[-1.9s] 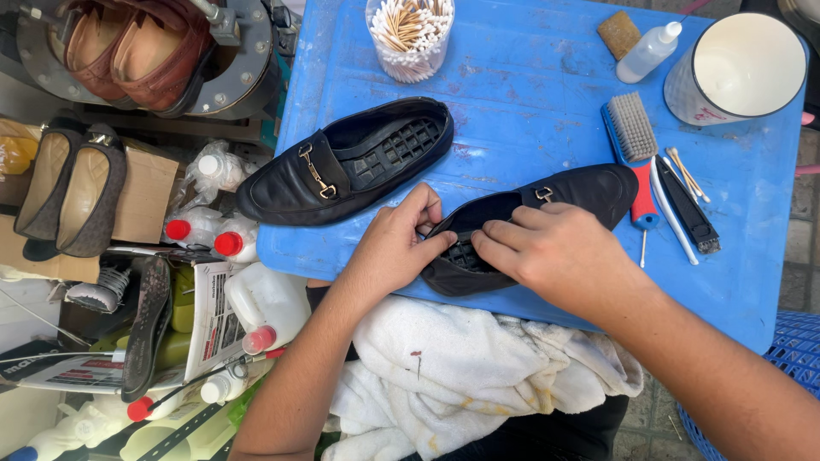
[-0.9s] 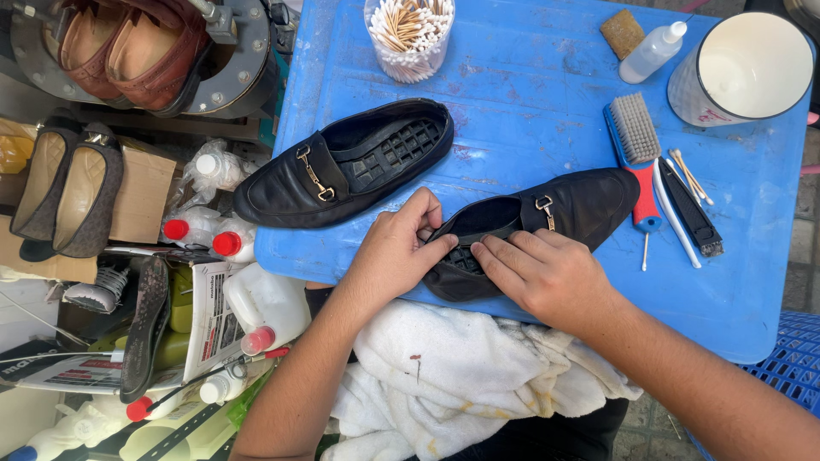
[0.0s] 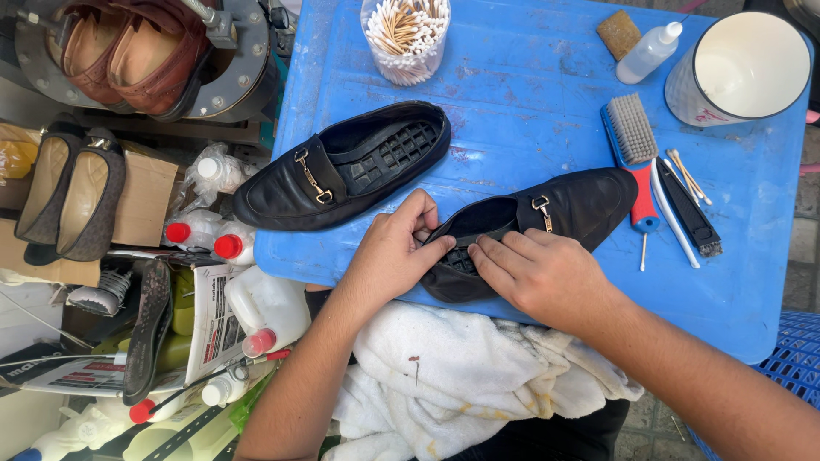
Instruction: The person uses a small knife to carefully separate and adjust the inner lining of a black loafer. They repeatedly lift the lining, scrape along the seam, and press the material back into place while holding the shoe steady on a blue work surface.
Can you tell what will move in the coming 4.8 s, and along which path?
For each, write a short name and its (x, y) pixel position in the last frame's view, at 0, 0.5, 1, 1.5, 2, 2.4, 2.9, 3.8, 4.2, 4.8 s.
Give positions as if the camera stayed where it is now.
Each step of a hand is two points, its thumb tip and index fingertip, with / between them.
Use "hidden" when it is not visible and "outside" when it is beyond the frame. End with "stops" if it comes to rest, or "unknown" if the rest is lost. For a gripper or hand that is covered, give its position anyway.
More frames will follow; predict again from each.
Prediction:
black loafer with gold buckle: (530, 227) (529, 228) (529, 227) (530, 228) (528, 228) (523, 225) (511, 290) (524, 288) (530, 288) (522, 289)
small black thread snips: hidden hidden hidden hidden hidden (608, 222) (610, 234) (508, 198) (507, 196) (495, 197)
left hand: (451, 244)/(425, 230) (451, 243)/(425, 229) (452, 243)/(424, 231) (452, 243)/(424, 231) (452, 250)/(432, 231) (436, 220)/(418, 210) (422, 226)/(431, 207) (461, 232)/(453, 227) (465, 227)/(458, 222) (454, 211)/(456, 189)
right hand: (501, 274)/(480, 248) (500, 275)/(480, 251) (495, 274)/(476, 247) (503, 280)/(479, 254) (515, 271)/(499, 247) (579, 216)/(605, 188) (571, 227)/(584, 202) (484, 208)/(476, 192) (484, 213)/(473, 198) (480, 214)/(474, 204)

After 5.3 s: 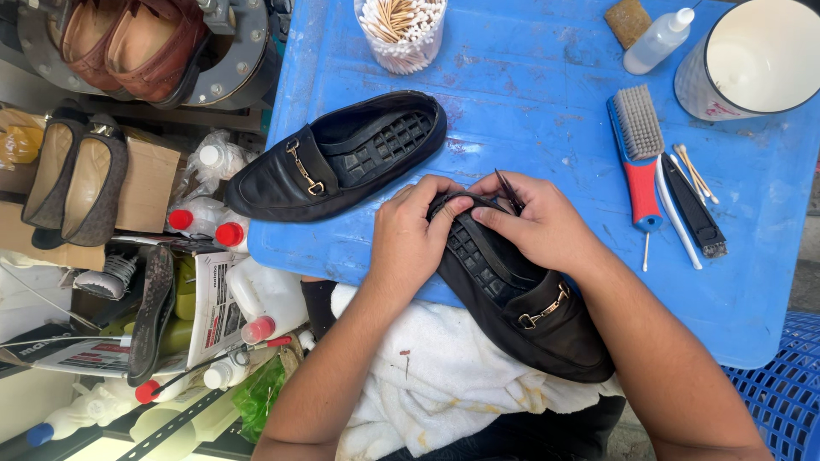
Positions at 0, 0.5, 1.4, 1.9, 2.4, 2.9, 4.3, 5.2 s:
black loafer with gold buckle: (525, 289) (518, 293) (491, 302) (491, 311) (495, 315) (494, 313) (505, 310) (516, 306)
small black thread snips: (511, 195) (519, 191) (538, 207) (510, 220) (499, 230) (493, 230) (501, 221) (503, 227)
left hand: (468, 200)/(454, 195) (472, 199)/(452, 196) (468, 190)/(454, 203) (478, 189)/(459, 205) (478, 188)/(462, 206) (479, 190)/(460, 212) (476, 185)/(453, 211) (474, 181)/(448, 209)
right hand: (480, 216)/(473, 198) (479, 215)/(484, 194) (491, 225)/(495, 206) (507, 240)/(495, 202) (494, 240)/(483, 216) (491, 239)/(481, 219) (497, 232)/(494, 211) (488, 230)/(491, 221)

